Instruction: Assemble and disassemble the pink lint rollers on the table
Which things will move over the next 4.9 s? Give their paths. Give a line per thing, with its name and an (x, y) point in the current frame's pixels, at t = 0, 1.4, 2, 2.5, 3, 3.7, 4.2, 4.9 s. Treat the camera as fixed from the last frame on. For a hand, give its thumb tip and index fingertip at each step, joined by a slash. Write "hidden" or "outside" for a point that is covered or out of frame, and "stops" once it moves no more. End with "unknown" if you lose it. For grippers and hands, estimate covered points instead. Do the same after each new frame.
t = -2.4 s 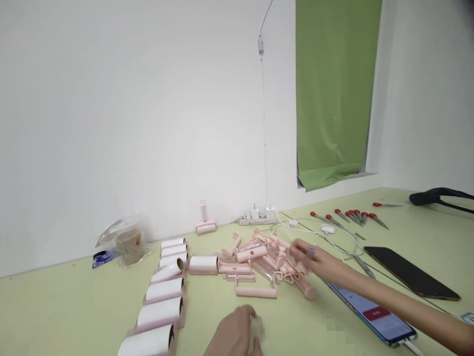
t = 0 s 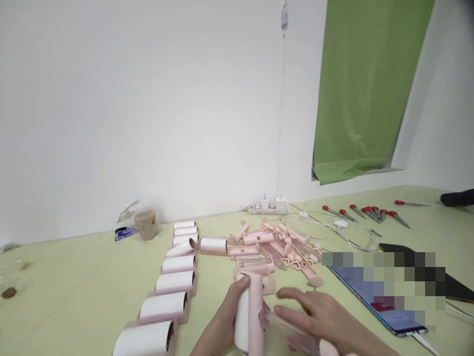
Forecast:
clear-handled screwdriver: (290, 331) (303, 321) (326, 289) (302, 305) (307, 311) (278, 332) (265, 279) (337, 309)
pink roller frame: (256, 314) (279, 322) (300, 311) stops
clear roller handle: (290, 334) (310, 322) (326, 308) stops
white lint roll: (242, 318) (266, 314) (253, 276) (248, 280) (249, 281) (225, 266) (222, 260) (256, 281)
translucent roller cover: (267, 285) (267, 285) (267, 285) (267, 285) (267, 285) (267, 285) (267, 285) (258, 294)
round pink end cap: hidden hidden (251, 328) (251, 328) (251, 328) (250, 326) (245, 274) hidden
pink heart-shaped handle cap: (330, 349) (342, 332) (362, 318) (355, 320) (355, 320) (355, 320) (355, 320) hidden
left hand: (239, 267)/(255, 287) (278, 299)/(271, 290) (261, 276)/(254, 266) (253, 282)/(248, 274) (253, 284)/(248, 274) (233, 265)/(225, 257) (228, 262)/(217, 248) (264, 297)/(259, 261)
right hand: (294, 318)/(276, 300) (290, 308)/(275, 301) (295, 270)/(296, 277) (279, 282)/(281, 297) (281, 286)/(283, 303) (256, 325)/(258, 322) (259, 276)/(256, 275) (320, 300)/(316, 298)

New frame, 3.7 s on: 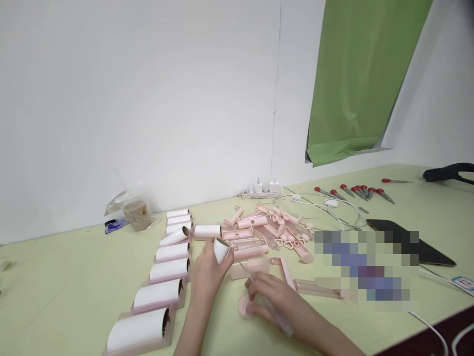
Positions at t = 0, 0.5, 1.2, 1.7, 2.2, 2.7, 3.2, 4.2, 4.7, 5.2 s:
clear-handled screwdriver: (273, 310) (259, 262) (329, 285) (324, 286) (319, 284) (291, 287) (321, 249) (270, 261) (264, 288) (273, 210)
pink roller frame: (287, 277) (287, 277) (287, 277) (287, 277) (288, 279) (251, 283) (251, 270) (252, 272) (251, 270) (273, 269)
clear roller handle: (317, 288) (317, 288) (317, 288) (317, 288) (313, 278) (275, 284) (258, 278) (229, 268) (260, 298) (232, 262)
white lint roll: (220, 252) (216, 247) (250, 264) (227, 214) (218, 215) (211, 216) stops
translucent roller cover: (249, 269) (249, 269) (255, 276) (230, 220) (219, 220) (212, 220) stops
round pink end cap: (245, 306) (239, 258) hidden hidden hidden hidden hidden hidden hidden hidden
pink heart-shaped handle cap: (345, 294) (345, 294) hidden hidden hidden hidden (299, 232) hidden hidden hidden
left hand: (227, 250)/(219, 243) (222, 248)/(210, 235) (258, 278)/(253, 245) (221, 222)/(219, 207) (226, 207)/(224, 201) (263, 266)/(259, 269) (256, 274)/(253, 265) (249, 265)/(242, 253) (263, 298)/(261, 296) (231, 264)/(232, 256)
right hand: (251, 305)/(253, 302) (253, 259)/(250, 258) (312, 278)/(308, 276) (312, 285)/(305, 276) (310, 294)/(305, 282) (268, 287)/(263, 275) (302, 242)/(298, 231) (255, 250)/(252, 257) (260, 280)/(261, 283) (265, 205)/(264, 209)

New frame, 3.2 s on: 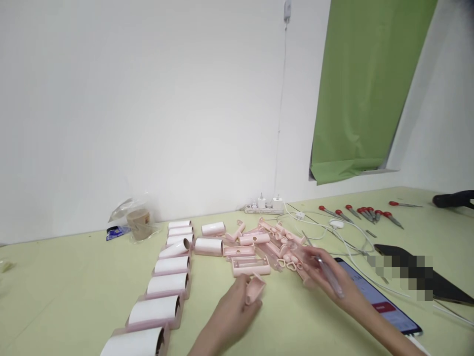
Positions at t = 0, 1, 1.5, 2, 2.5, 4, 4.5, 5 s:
clear-handled screwdriver: (327, 273) (274, 282) (266, 313) (277, 227) (329, 222) hidden hidden hidden
pink roller frame: (254, 291) (254, 294) (254, 291) (277, 292) stops
clear roller handle: (261, 300) (234, 287) (262, 323) (234, 281) (229, 287) (227, 299) (208, 302) hidden
white lint roll: (133, 344) (133, 344) (133, 344) (133, 344) (133, 344) (133, 344) (132, 352) (183, 318)
translucent roller cover: outside outside outside outside outside outside outside (171, 332)
left hand: (258, 296)/(255, 285) (251, 285)/(244, 271) (265, 323)/(263, 321) (233, 283)/(234, 274) (230, 291)/(232, 287) (223, 296)/(223, 279) (153, 345)/(84, 353) unknown
right hand: (307, 265)/(303, 252) (258, 269)/(255, 277) (263, 303)/(263, 306) (269, 222)/(268, 226) (315, 222)/(316, 223) unknown

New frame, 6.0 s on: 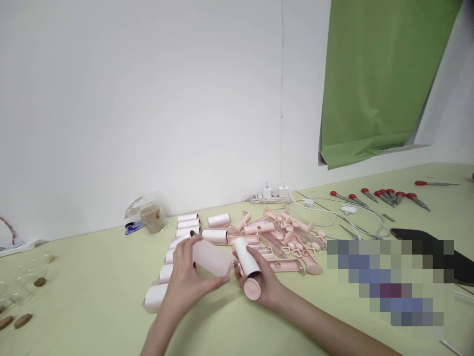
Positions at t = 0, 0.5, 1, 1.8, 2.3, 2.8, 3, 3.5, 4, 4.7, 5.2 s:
pink roller frame: (266, 256) hidden hidden hidden hidden hidden hidden (258, 256) (235, 240) (242, 250) (230, 276)
white lint roll: (247, 257) (256, 241) (251, 244) (240, 276) (230, 255) (242, 258) (247, 249) (273, 229) (260, 236) (255, 240) (235, 256)
translucent roller cover: (213, 259) (243, 291) (234, 290) stops
round pink end cap: (253, 289) (255, 271) (219, 252) (222, 254) (214, 263) (239, 279) (247, 265) (273, 240) (266, 255) (264, 255) (256, 248)
left hand: (223, 277)/(205, 242) (251, 287)/(243, 257) (217, 249)/(218, 240) (219, 251)/(229, 244) (221, 262)/(216, 245) (240, 289)/(236, 267) (232, 278)/(228, 249) (247, 260)/(254, 255) (233, 237)/(243, 240) (235, 243)/(247, 245) (222, 238)/(231, 241)
right hand: (246, 247)/(236, 253) (258, 233)/(247, 233) (250, 238)/(241, 242) (231, 275)/(232, 277) (247, 242)/(239, 235) (239, 290)/(242, 232) (244, 263)/(250, 224) (269, 233)/(278, 213) (263, 253)/(262, 217) (260, 255)/(253, 226) (249, 262)/(236, 246)

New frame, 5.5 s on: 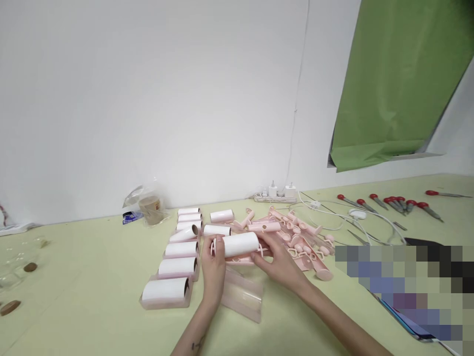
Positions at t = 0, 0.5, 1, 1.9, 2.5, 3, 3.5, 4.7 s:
pink roller frame: (238, 259) (244, 261) (248, 260) (269, 248) (247, 286) (244, 297) (263, 307) (253, 295)
clear roller handle: (219, 265) (219, 265) (219, 265) (219, 265) (219, 265) (219, 265) (219, 269) (253, 270)
white lint roll: (240, 244) (239, 246) (240, 247) (255, 246) (248, 306) (238, 309) (262, 323) (256, 311)
translucent roller cover: (243, 296) (243, 296) (243, 296) (239, 296) (257, 320) (249, 321) (257, 337) (254, 321)
left hand: (220, 237)/(224, 242) (237, 243)/(227, 235) (239, 244)/(234, 242) (233, 310)/(230, 264) (251, 322)/(233, 269) (250, 323)/(235, 272) (253, 333)/(249, 298) (246, 316)/(237, 280)
right hand: (252, 255)/(248, 233) (260, 257)/(244, 240) (265, 253)/(248, 249) (266, 235)/(264, 223) (242, 296)/(233, 280) (241, 313)/(229, 290) (225, 275)/(229, 266) (254, 277)/(244, 259)

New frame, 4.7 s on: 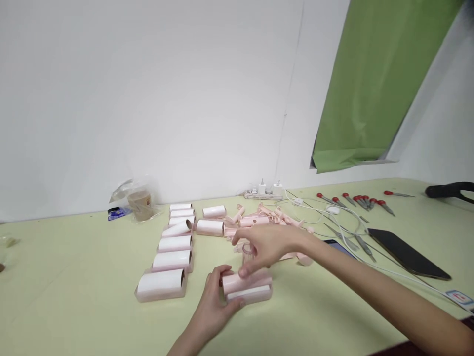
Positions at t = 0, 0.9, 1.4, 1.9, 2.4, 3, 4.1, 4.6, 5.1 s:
pink roller frame: (247, 281) (259, 278) (256, 279) (257, 279) (257, 277) (256, 275) (253, 265) (225, 191) (226, 190)
clear roller handle: (248, 257) (250, 255) (248, 255) (248, 259) (248, 256) hidden (252, 248) (225, 181) (226, 180)
white lint roll: (249, 294) (254, 294) (251, 295) (252, 294) (252, 290) (252, 288) (256, 280) (224, 195) (226, 194)
translucent roller cover: (250, 300) (254, 300) (252, 301) (253, 300) (253, 296) (252, 293) (254, 287) (224, 198) (226, 197)
pink heart-shaped handle cap: hidden hidden (268, 229) (252, 237) (252, 232) (253, 229) (254, 221) (226, 172) (226, 171)
white lint roll in translucent cover: (161, 285) (161, 285) (161, 285) (161, 285) (161, 285) (161, 285) (161, 285) (167, 294) (173, 303)
left hand: (240, 299)/(231, 269) (268, 249)/(255, 260) (267, 250)/(254, 259) (264, 257)/(253, 261) (260, 263)/(255, 261) (259, 261)/(258, 257) (248, 285)/(239, 235) unknown
right hand: (249, 263)/(240, 248) (286, 237)/(285, 243) (269, 231)/(262, 227) (248, 246)/(248, 249) (238, 247)/(243, 246) (243, 251)/(239, 280) (247, 239)/(243, 231) (221, 173)/(221, 170) (226, 218)/(223, 211)

